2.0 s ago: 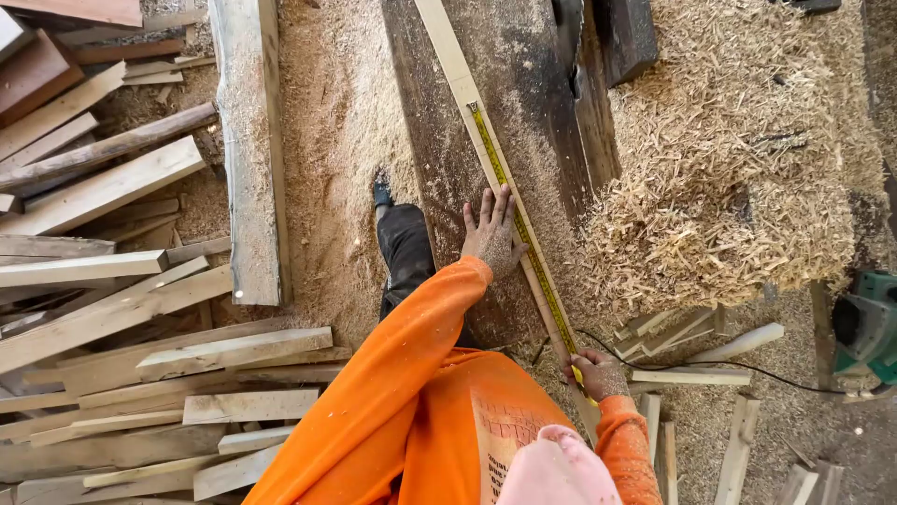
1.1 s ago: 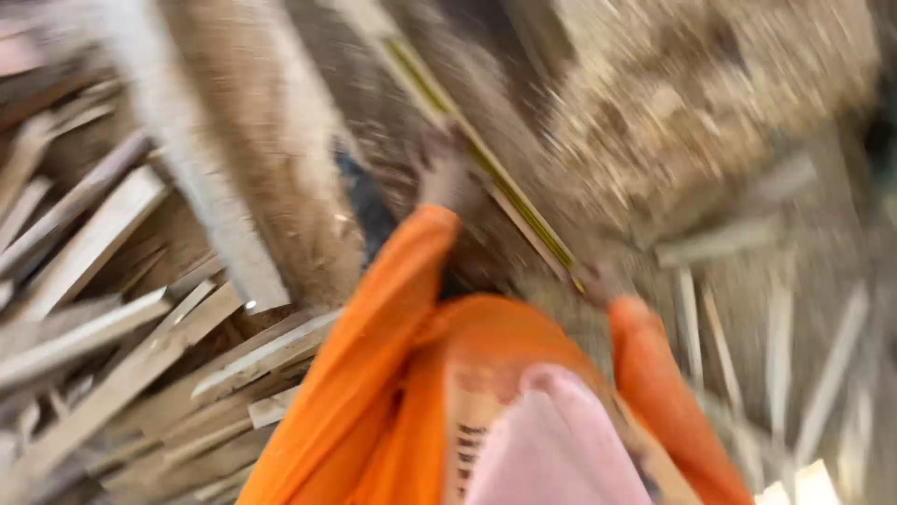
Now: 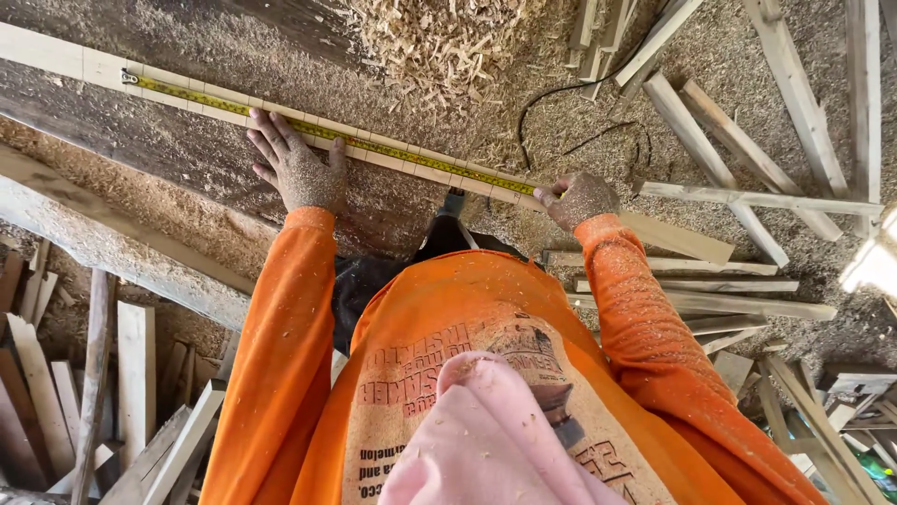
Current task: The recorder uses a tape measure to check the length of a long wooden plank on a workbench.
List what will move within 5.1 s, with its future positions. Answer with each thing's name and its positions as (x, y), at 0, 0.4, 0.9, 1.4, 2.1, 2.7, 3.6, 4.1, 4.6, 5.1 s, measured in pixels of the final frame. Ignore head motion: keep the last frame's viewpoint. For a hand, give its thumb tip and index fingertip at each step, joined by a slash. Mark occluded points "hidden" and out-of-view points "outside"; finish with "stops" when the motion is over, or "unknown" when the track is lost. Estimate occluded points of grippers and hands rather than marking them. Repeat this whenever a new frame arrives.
yellow tape measure: (350, 142) (344, 138) (321, 130) (316, 132) (313, 130) (313, 130) (309, 127) (309, 129) (327, 126) (338, 136)
left hand: (342, 136)/(269, 111) (342, 136)/(270, 111) (344, 135)/(271, 110) (343, 137)/(270, 111) (344, 136)/(271, 112) (340, 136)/(267, 111) (342, 135)/(270, 111) (343, 137)/(269, 110) (352, 138)/(273, 107) (328, 169)/(247, 150)
right hand: (532, 195)/(550, 202) (524, 193)/(542, 204) (484, 179)/(509, 189) (477, 179)/(506, 187) (471, 172)/(514, 189) (467, 169)/(511, 194) (469, 170)/(508, 187) (468, 172)/(506, 187) (474, 171)/(507, 175) (476, 179)/(509, 175)

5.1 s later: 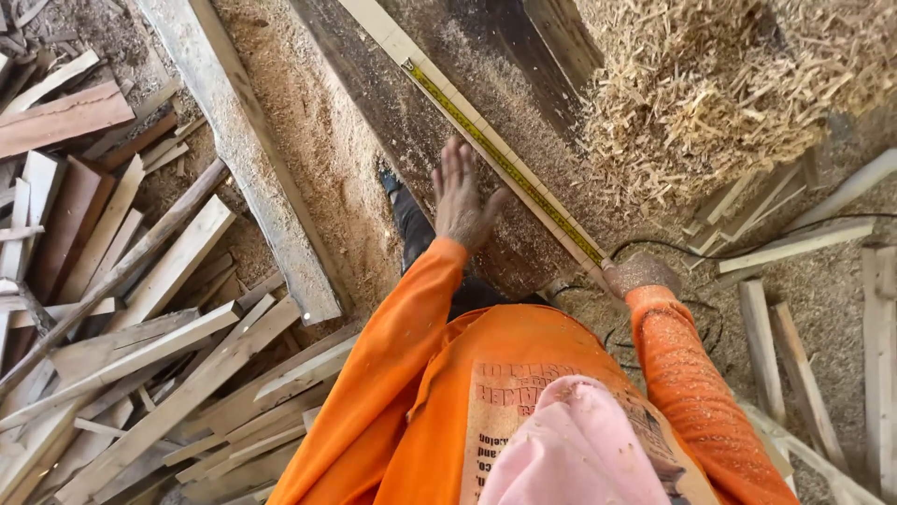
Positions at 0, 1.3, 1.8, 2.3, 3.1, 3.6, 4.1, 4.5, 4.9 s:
yellow tape measure: (510, 170) (500, 153) (500, 151) (499, 154) (507, 157) (504, 165) (506, 161) (504, 163) (521, 179)
left hand: (502, 191)/(457, 143) (434, 266)/(403, 251) (425, 265)/(395, 253) (426, 263)/(396, 252) (482, 172)/(461, 127) (482, 182)/(472, 126) (483, 174)/(473, 122) (475, 165)/(473, 124) (479, 167)/(472, 120)
right hand: (602, 265)/(630, 279) (588, 244)/(606, 277) (590, 244)/(604, 277) (589, 245)/(604, 281) (596, 252)/(627, 268) (595, 257)/(624, 273) (596, 255)/(617, 270) (593, 260)/(612, 271) (642, 299)/(645, 304)

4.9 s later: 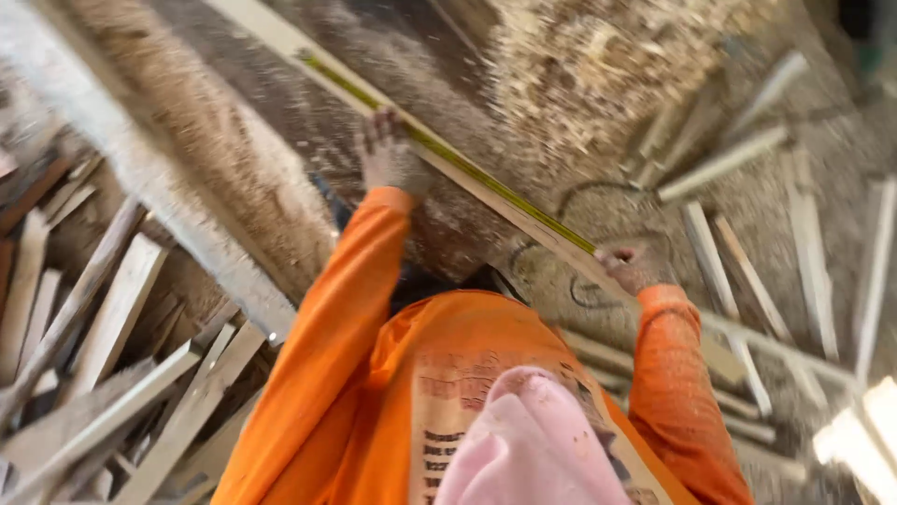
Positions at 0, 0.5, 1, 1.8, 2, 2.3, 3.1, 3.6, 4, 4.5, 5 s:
left hand: (411, 157)/(393, 110) (416, 167)/(397, 108) stops
right hand: (598, 256)/(602, 259) (607, 264)/(621, 277) stops

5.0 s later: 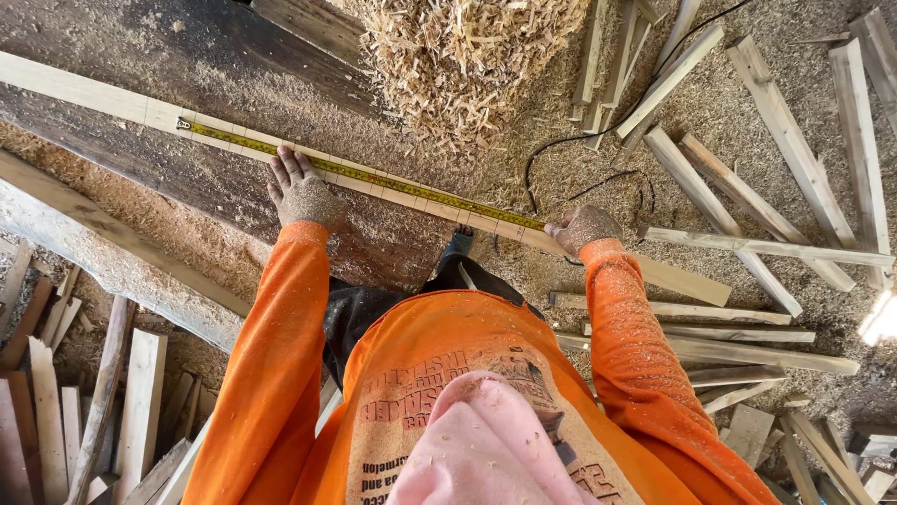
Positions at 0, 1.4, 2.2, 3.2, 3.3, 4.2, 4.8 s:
yellow tape measure: (373, 178) (371, 178) (371, 178) (371, 179) (370, 179) (371, 180) (390, 184)

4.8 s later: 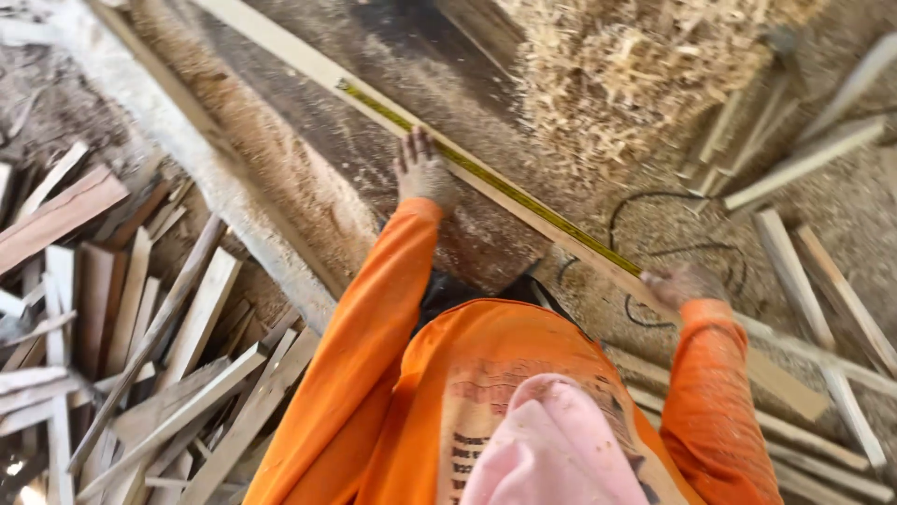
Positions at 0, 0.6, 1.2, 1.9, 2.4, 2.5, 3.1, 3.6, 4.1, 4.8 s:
yellow tape measure: (498, 184) (495, 181) (480, 138) (521, 226) (534, 222) (552, 208) (561, 217) (558, 223) (554, 227) (554, 229)
left hand: (437, 173)/(424, 128) (410, 205)/(384, 152) (385, 304)/(380, 309) (386, 297)/(387, 301) (384, 299)/(384, 301) (385, 294)/(387, 303) (383, 297)/(388, 298) (383, 303)/(386, 298) (382, 306)/(386, 297) (380, 297)/(384, 303)
right hand: (641, 274)/(652, 275) (628, 270)/(639, 276) (585, 250)/(587, 259) (583, 283)/(584, 290) (597, 282)/(594, 289) (608, 273)/(604, 276) (614, 276)/(616, 289) (612, 279)/(614, 295) stops

